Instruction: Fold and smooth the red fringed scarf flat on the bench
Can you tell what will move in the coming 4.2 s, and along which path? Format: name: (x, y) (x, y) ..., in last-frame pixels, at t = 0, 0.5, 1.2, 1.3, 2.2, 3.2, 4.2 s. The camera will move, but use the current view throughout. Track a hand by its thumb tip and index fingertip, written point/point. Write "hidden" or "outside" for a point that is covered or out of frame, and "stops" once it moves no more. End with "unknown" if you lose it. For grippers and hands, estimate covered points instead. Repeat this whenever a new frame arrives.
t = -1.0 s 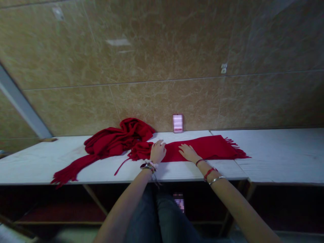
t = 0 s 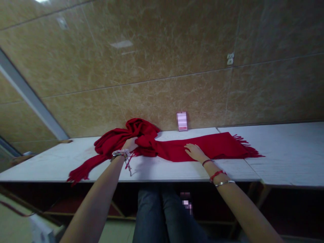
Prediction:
right hand: (186, 150)/(184, 147) (187, 150)/(184, 147) (186, 150)/(184, 147) (186, 150)/(184, 147) (187, 150)/(185, 147) (178, 164)/(173, 158) (181, 158)/(175, 158)

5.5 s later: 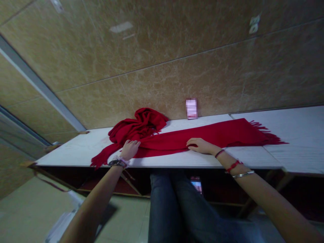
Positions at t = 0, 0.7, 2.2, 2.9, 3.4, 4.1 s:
left hand: (136, 147)/(140, 146) (130, 153)/(134, 154) (170, 148)/(171, 141) (166, 147)/(164, 141) (161, 145)/(157, 141) (161, 149)/(158, 143)
right hand: (189, 147)/(185, 148) (191, 147)/(189, 148) (180, 143)/(179, 140) (171, 146)/(172, 138) (165, 147)/(169, 139) (166, 155)/(167, 141)

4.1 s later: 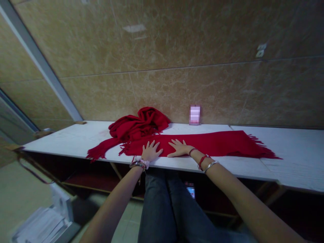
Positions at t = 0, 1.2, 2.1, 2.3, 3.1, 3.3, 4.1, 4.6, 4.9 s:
left hand: (162, 150)/(159, 144) (166, 147)/(164, 142) (178, 143)/(176, 139) (177, 143)/(175, 139) (177, 143)/(176, 139) (193, 140)/(191, 136) (197, 144)/(196, 140) (175, 141)/(177, 138) (179, 138)/(181, 137)
right hand: (167, 157)/(169, 143) (200, 140)/(199, 136) (207, 140)/(207, 136) (191, 138)/(190, 133) (232, 134)/(229, 131) (221, 136)/(218, 131) (219, 144)/(215, 139) (191, 156)/(187, 153) (187, 150)/(185, 152)

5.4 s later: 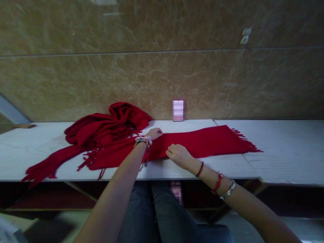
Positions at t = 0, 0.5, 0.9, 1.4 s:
red fringed scarf: (166, 144) (168, 145) (176, 136) (231, 133)
left hand: (162, 134)/(162, 134) (168, 135)/(170, 134) (175, 122)/(176, 121) (225, 114)/(226, 109)
right hand: (169, 154)/(169, 156) (171, 157)/(172, 159) (183, 144)/(183, 147) (249, 136)/(243, 135)

